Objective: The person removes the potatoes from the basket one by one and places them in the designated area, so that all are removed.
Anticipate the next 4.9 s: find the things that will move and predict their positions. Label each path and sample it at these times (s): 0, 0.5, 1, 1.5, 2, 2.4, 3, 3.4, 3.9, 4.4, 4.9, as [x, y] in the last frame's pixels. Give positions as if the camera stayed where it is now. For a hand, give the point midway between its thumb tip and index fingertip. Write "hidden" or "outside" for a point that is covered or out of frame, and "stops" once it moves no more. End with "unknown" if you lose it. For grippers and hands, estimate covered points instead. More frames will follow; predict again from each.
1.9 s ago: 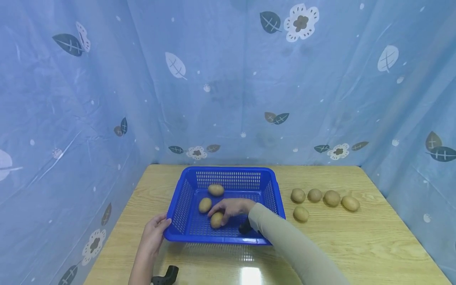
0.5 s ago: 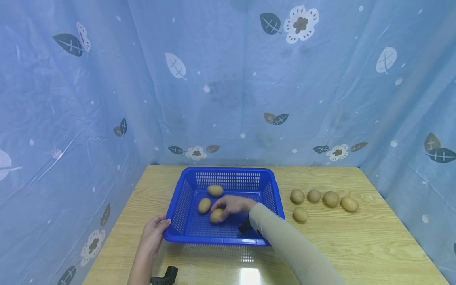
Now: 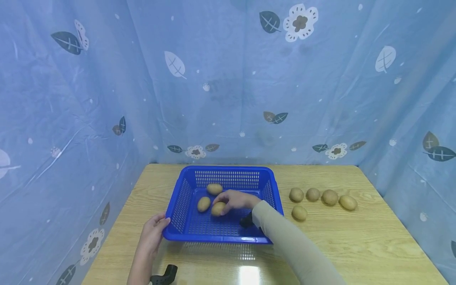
oval yellow-brown potato: [219, 209] [222, 201] [223, 195] [229, 189] [239, 185] [245, 183] [265, 179] [279, 183] [296, 194] [308, 203] [314, 209]
right hand: [217, 211] [220, 203] [221, 196] [226, 190] [236, 186] [243, 184] [265, 178] [280, 181] [296, 193] [308, 202] [316, 207]

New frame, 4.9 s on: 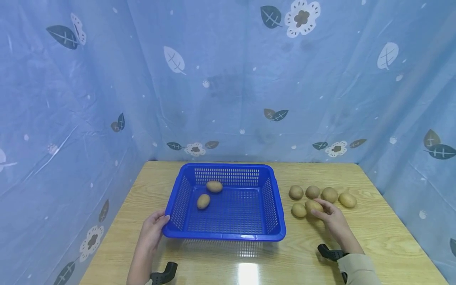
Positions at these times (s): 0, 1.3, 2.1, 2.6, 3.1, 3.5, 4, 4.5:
right hand: [316, 205] [315, 208] [317, 208] [320, 206] [322, 200] [317, 192] [308, 183] [293, 176]

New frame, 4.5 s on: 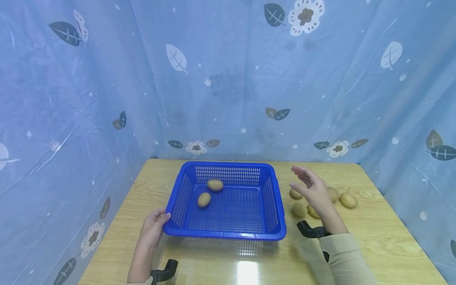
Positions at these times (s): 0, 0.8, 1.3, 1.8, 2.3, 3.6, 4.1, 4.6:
right hand: [295, 176] [257, 170] [234, 169] [223, 170] [222, 174] [217, 182] [217, 184] [216, 186]

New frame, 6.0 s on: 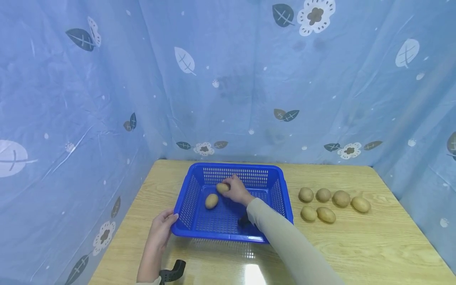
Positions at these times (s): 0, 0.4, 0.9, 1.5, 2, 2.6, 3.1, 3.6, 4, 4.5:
oval yellow-brown potato: [223, 188] [226, 184] [234, 175] [242, 169] [255, 165] [274, 161] [302, 164] [322, 180] [335, 196] [343, 209]
right hand: [223, 190] [226, 184] [233, 176] [243, 169] [255, 164] [275, 159] [304, 163] [325, 178] [337, 194] [348, 208]

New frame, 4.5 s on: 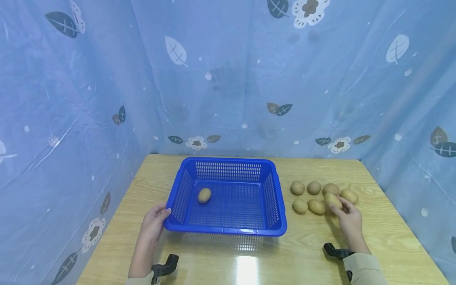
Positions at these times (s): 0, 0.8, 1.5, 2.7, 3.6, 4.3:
right hand: [337, 200] [340, 206] [342, 206] [347, 207] [352, 201] [333, 180]

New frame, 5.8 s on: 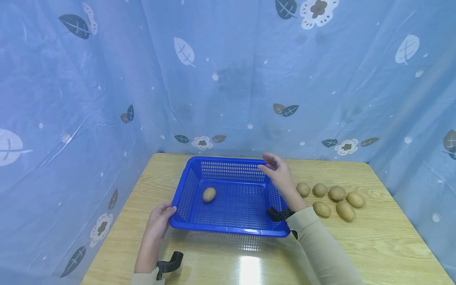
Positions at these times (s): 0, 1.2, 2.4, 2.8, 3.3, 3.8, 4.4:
small oval yellow-brown potato: [209, 195] [209, 195] [209, 194] [209, 194] [210, 196] [210, 194] [214, 185]
right hand: [262, 160] [217, 173] [208, 192] [207, 194] [207, 199] [207, 199] [210, 190]

